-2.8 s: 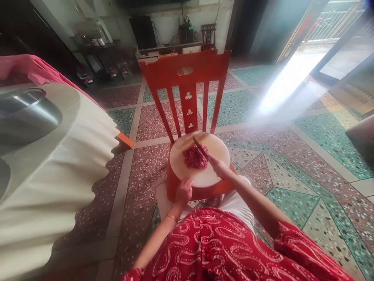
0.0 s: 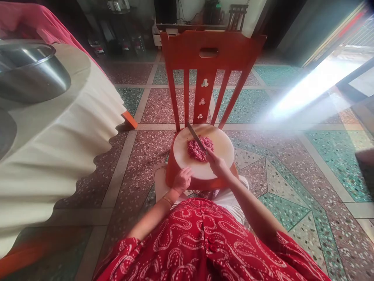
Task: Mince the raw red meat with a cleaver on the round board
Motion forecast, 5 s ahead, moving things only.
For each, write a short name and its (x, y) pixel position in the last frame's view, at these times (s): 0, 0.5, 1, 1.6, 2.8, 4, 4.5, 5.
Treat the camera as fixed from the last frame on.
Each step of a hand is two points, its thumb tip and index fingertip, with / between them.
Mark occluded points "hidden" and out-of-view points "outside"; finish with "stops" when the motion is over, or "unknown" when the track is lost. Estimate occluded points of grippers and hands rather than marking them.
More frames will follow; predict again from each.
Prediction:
steel cleaver: (196, 138) (198, 147) (196, 137) (196, 151) (192, 167) (202, 145) (203, 140) (208, 126)
right hand: (207, 158)/(205, 149) (207, 158)/(205, 152) (208, 162)/(206, 154) (207, 168)/(204, 161) (210, 183)/(206, 174) (210, 156)/(209, 149) (211, 157)/(210, 151) (216, 156)/(215, 147)

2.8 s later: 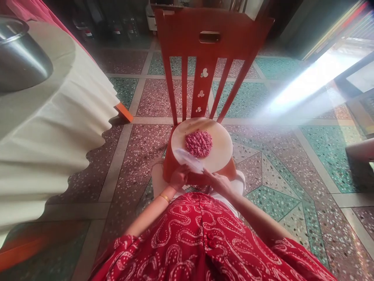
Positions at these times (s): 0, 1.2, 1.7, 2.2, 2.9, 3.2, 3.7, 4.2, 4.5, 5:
steel cleaver: (191, 162) (201, 139) (202, 135) (207, 120) (218, 140) (212, 139) (204, 137) (203, 136) (202, 139) (200, 141)
right hand: (208, 178)/(204, 169) (209, 151)/(207, 143) (210, 152)/(209, 146) (215, 151)/(214, 142) (228, 160)/(224, 155) unknown

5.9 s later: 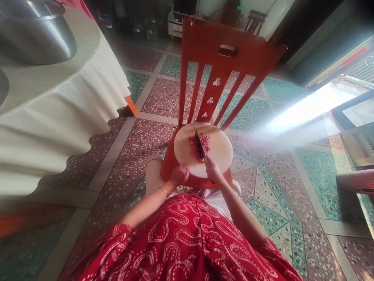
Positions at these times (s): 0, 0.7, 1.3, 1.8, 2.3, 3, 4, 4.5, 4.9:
steel cleaver: (200, 144) (199, 141) (196, 141) (201, 126) (202, 133) (205, 143) (206, 144) (211, 136) (206, 148)
left hand: (188, 170)/(190, 170) (187, 170)/(191, 170) (188, 170)/(191, 170) (187, 171)/(192, 170) (187, 170)/(191, 170) (188, 170)/(191, 170) (188, 170)/(192, 170) (181, 127)/(183, 126) (192, 121)/(191, 123)

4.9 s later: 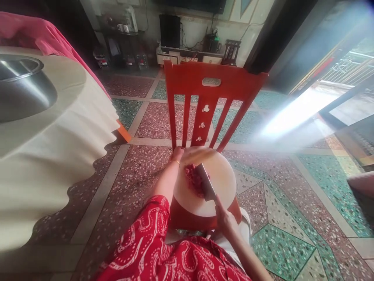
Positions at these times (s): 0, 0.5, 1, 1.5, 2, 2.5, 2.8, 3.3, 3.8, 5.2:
steel cleaver: (206, 182) (206, 183) (207, 184) (211, 166) (204, 162) (200, 184) (201, 182) (201, 182) (205, 171) (213, 161)
left hand: (187, 149)/(186, 151) (188, 155)/(190, 155) (188, 158)/(191, 159) (184, 177)/(187, 174) (179, 181)/(183, 181) unknown
right hand: (219, 209)/(217, 193) (218, 209)/(216, 196) (214, 212)/(214, 198) (219, 205)/(220, 189) (211, 199)/(211, 184) (209, 206)/(208, 192) (210, 207)/(208, 193) (210, 207)/(208, 193) (214, 207)/(213, 191) (219, 200)/(218, 184)

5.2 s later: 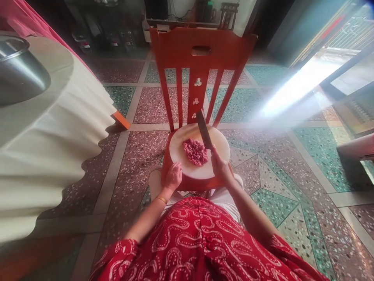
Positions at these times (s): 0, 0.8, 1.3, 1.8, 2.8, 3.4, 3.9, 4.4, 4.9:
steel cleaver: (204, 130) (195, 147) (196, 126) (193, 145) (193, 146) (190, 143) (188, 141) (187, 151) (185, 143)
left hand: (180, 172)/(183, 166) (180, 172)/(183, 168) (180, 172)/(183, 166) (180, 172)/(183, 167) (180, 176)/(184, 169) (180, 176)/(183, 168) (181, 176)/(184, 168) (181, 176)/(184, 169) (181, 179)/(185, 176)
right hand: (210, 161)/(209, 149) (203, 157)/(202, 148) (203, 153)/(202, 142) (201, 156)/(199, 148) (202, 157)/(201, 148) unknown

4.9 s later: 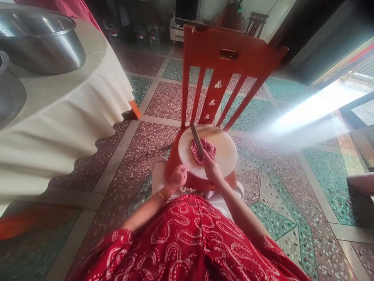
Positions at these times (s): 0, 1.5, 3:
steel cleaver: (197, 140) (199, 153) (216, 141)
right hand: (203, 163)/(202, 152) (209, 169)/(207, 161) (219, 165)/(219, 155)

